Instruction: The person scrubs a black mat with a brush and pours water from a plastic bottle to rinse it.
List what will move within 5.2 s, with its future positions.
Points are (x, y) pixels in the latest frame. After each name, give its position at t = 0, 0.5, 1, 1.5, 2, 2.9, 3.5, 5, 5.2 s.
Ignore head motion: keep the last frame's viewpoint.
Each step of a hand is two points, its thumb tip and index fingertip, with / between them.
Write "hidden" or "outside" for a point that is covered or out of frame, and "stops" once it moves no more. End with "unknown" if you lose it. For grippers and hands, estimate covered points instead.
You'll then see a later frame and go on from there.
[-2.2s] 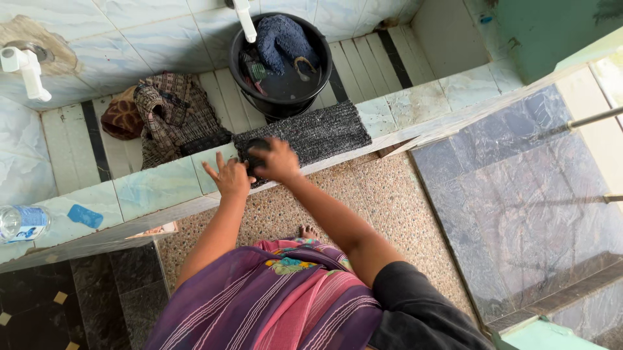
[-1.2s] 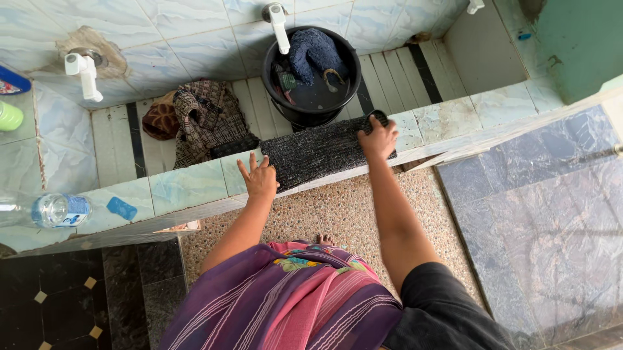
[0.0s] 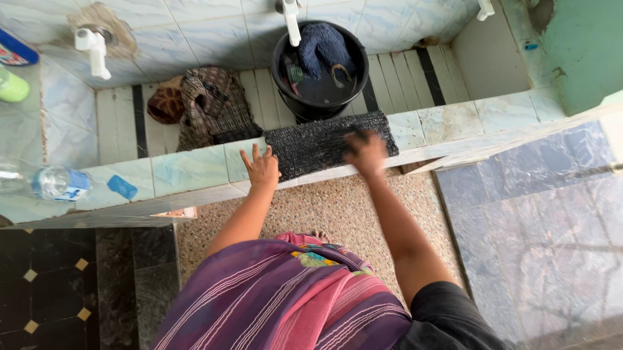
black scrub brush: (356, 142) (314, 163) (370, 149) (403, 138) (291, 162) (372, 122) (319, 163) (309, 143) (317, 155)
left hand: (278, 175)/(274, 168) (279, 171)/(278, 168) (283, 176)/(281, 160) (273, 178)/(271, 162) (266, 180)/(267, 166) (267, 177)/(266, 164) (274, 179)/(274, 165) (315, 163)/(315, 130) (319, 167)/(319, 138)
right hand: (345, 160)/(347, 138) (309, 181)/(310, 158) (362, 162)/(367, 145) (380, 154)/(389, 133) (298, 180)/(292, 157) (358, 138)/(364, 119) (317, 183)/(312, 161) (343, 166)/(347, 147) (353, 167)/(358, 146)

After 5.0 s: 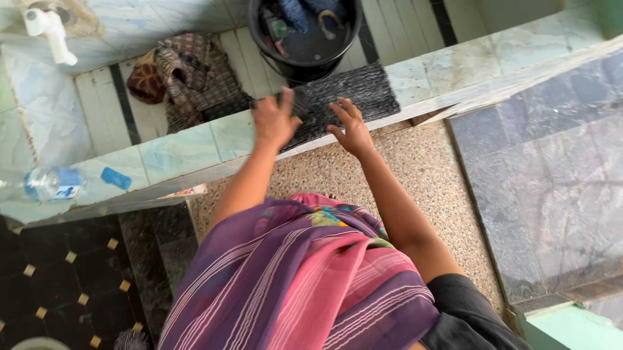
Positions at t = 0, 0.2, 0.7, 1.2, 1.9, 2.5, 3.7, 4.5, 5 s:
black scrub brush: (292, 105) (302, 118) (282, 118) (282, 117) (308, 125) (297, 106) (344, 103) (321, 116) (311, 116)
left hand: (301, 126)/(296, 90) (307, 131)/(301, 98) (293, 134)/(291, 105) (290, 129)/(285, 102) (306, 144)/(307, 104) (280, 126)/(276, 116) (285, 142)/(282, 135) (269, 130)/(270, 130) (271, 133)/(271, 133)
right hand: (331, 127)/(333, 105) (342, 127)/(346, 103) (356, 129)/(357, 110) (355, 130)/(355, 111) (316, 144)/(310, 102) (294, 126)/(299, 91) (334, 114)/(340, 89) (320, 131)/(316, 109) (313, 131)/(308, 106)

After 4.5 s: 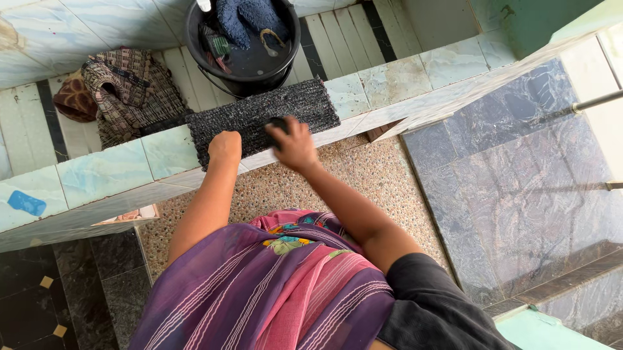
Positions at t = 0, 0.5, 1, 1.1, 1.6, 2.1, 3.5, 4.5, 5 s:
black woven mat: (263, 122) (263, 122) (263, 122) (263, 122) (263, 122) (277, 118) (266, 116) (205, 101) (195, 74)
black scrub brush: (278, 132) (268, 132) (299, 114) (257, 130) (356, 124) (347, 125) (385, 100) (300, 89) (260, 146)
left hand: (228, 149)/(229, 149) (231, 152)/(231, 152) (244, 160)/(234, 157) (245, 158)/(235, 152) (229, 174)/(214, 156) (232, 159)/(236, 151) (227, 148)/(226, 144) (194, 29)/(195, 39) outside
right hand: (278, 147)/(273, 125) (271, 147)/(264, 123) (293, 128)/(292, 102) (263, 146)/(254, 121) (350, 125)/(371, 99) (345, 118)/(348, 110) (393, 86)/(382, 84) (302, 82)/(296, 47) (228, 134)/(246, 108)

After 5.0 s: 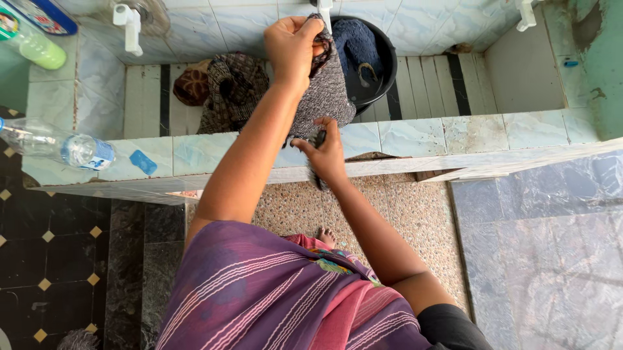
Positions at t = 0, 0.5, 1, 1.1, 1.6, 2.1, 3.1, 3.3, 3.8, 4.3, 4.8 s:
black woven mat: (316, 89) (312, 71) (303, 98) (312, 87) (316, 83) (342, 100) (337, 142) (338, 142) (338, 143) (338, 146) (341, 150)
black scrub brush: (319, 160) (319, 135) (339, 152) (355, 144) (423, 82) (433, 118) (408, 172) (400, 171) (408, 162) (398, 188) (310, 155)
left hand: (319, 21)/(319, 24) outside (295, 18)/(289, 24) (289, 22)/(282, 27) (275, 19)/(268, 12) (298, 85)/(298, 74) (297, 166)/(295, 167) (296, 167)/(297, 164) (293, 158)/(298, 154) (296, 180)/(298, 176) (292, 174)/(291, 154)
right hand: (295, 142)/(317, 124) (296, 106)/(331, 79) (297, 127)/(327, 98) (315, 120)/(335, 96) (388, 49)/(378, 40) (402, 86)/(392, 86) (376, 146)/(399, 140) (372, 143)/(392, 134) (377, 136)/(389, 136) (382, 157)/(394, 158) (301, 163)/(315, 137)

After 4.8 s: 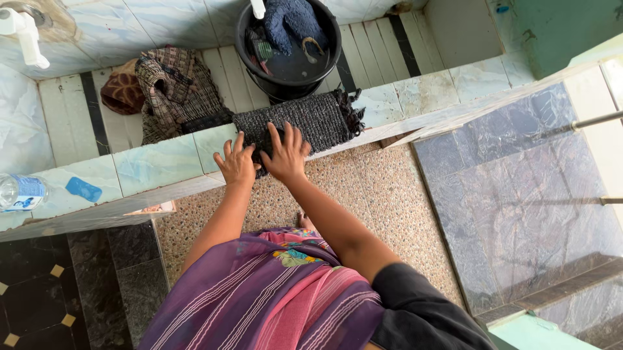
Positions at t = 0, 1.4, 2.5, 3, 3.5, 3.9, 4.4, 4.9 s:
black woven mat: (297, 128) (297, 128) (297, 128) (301, 134) (264, 141) (240, 149) stops
black scrub brush: (271, 144) (314, 127) (360, 108) (312, 136) (277, 140) (275, 140) (288, 128) (357, 107)
left hand: (258, 167)/(252, 147) (265, 173)/(240, 128) (262, 171)/(245, 135) (267, 158)/(239, 144) (221, 155)/(216, 161) (230, 155)/(219, 145) (263, 164)/(240, 140) (265, 165)/(250, 135)
right hand: (264, 155)/(272, 124) (307, 134)/(309, 115) (349, 120)/(353, 98) (300, 151)/(297, 128) (271, 157)/(269, 133) (272, 152)/(268, 129) (285, 140)/(300, 118) (337, 122)/(348, 100)

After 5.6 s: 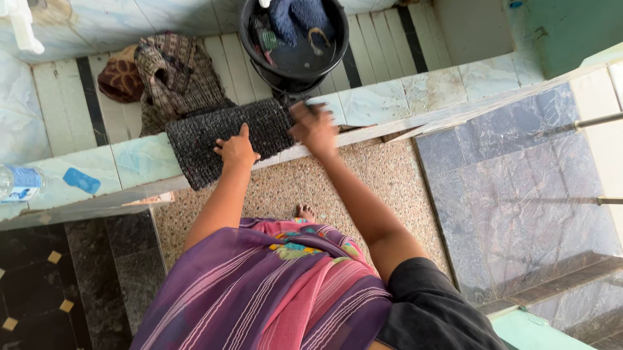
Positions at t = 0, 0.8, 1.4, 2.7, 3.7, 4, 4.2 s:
black scrub brush: (304, 118) (286, 124) (271, 115) (292, 114) (298, 121) (247, 132) (289, 104)
left hand: (258, 156)/(243, 125) (255, 157)/(241, 125) (255, 158)/(240, 126) (252, 158)/(237, 126) (246, 164)/(230, 149) (197, 165)/(177, 159) (194, 159)/(175, 159)
right hand: (299, 129)/(300, 106) (279, 140)/(276, 117) (265, 127)/(263, 104) (286, 126)/(286, 104) (291, 131)/(296, 107) (243, 151)/(236, 126) (278, 118)/(286, 90)

